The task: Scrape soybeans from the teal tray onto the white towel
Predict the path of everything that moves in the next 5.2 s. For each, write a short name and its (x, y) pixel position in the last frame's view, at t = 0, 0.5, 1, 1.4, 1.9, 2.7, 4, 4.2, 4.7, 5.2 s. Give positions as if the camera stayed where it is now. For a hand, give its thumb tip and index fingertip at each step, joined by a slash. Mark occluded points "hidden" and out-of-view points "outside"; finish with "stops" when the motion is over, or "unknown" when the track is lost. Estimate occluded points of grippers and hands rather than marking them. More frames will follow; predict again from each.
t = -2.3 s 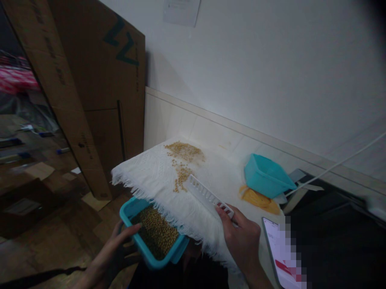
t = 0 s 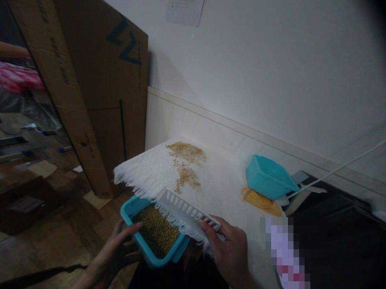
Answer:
white slotted plastic scraper: (188, 212) (203, 199) (201, 200) (199, 200) (190, 205) (201, 193) (186, 206) (193, 202) (201, 193) (199, 192)
teal tray with soybeans: (155, 230) (156, 230) (155, 229) (154, 229) (152, 226) stops
right hand: (204, 218)/(198, 219) (215, 210)/(212, 210) (212, 211)/(209, 213) (209, 212)/(206, 211) (204, 215)/(199, 213) (211, 203)/(208, 203) (199, 216)/(194, 216) (205, 211)/(202, 210) (211, 202)/(208, 202) (209, 201)/(206, 202)

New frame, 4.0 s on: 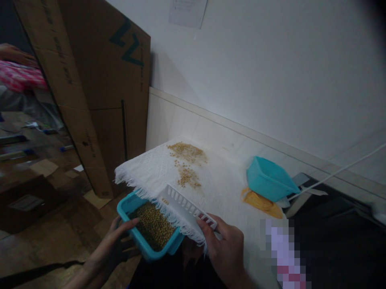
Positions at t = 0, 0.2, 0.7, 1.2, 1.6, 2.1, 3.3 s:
white slotted plastic scraper: (188, 207) (195, 203) (202, 194) (200, 193) (200, 199) (195, 198) (180, 203)
right hand: (201, 217)/(196, 217) (206, 212)/(203, 211) (212, 204)/(209, 203) (211, 202)/(207, 203) (208, 209)/(206, 208) (204, 210)/(201, 209) (193, 211)/(188, 213)

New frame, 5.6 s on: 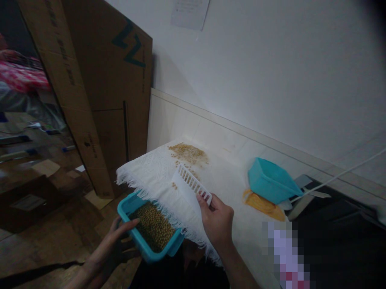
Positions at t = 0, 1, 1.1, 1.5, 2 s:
white slotted plastic scraper: (191, 185) (183, 188) (183, 188) (175, 193) (164, 199)
left hand: (145, 219)/(132, 213) (140, 216)/(134, 211) (139, 215)/(134, 211) (137, 214)/(131, 209) (136, 214)/(130, 209)
right hand: (200, 194)/(197, 199) (192, 198)/(188, 200) (192, 198)/(187, 200) (185, 202)/(179, 203) (178, 213)/(167, 209)

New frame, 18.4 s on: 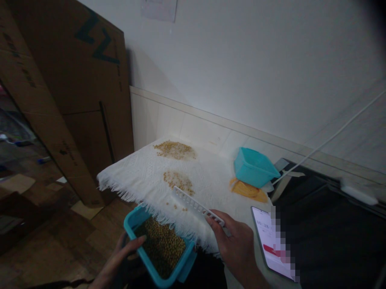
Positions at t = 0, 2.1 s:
white slotted plastic scraper: (198, 207) (210, 210)
right hand: (213, 213)/(204, 215) (222, 224)/(217, 223)

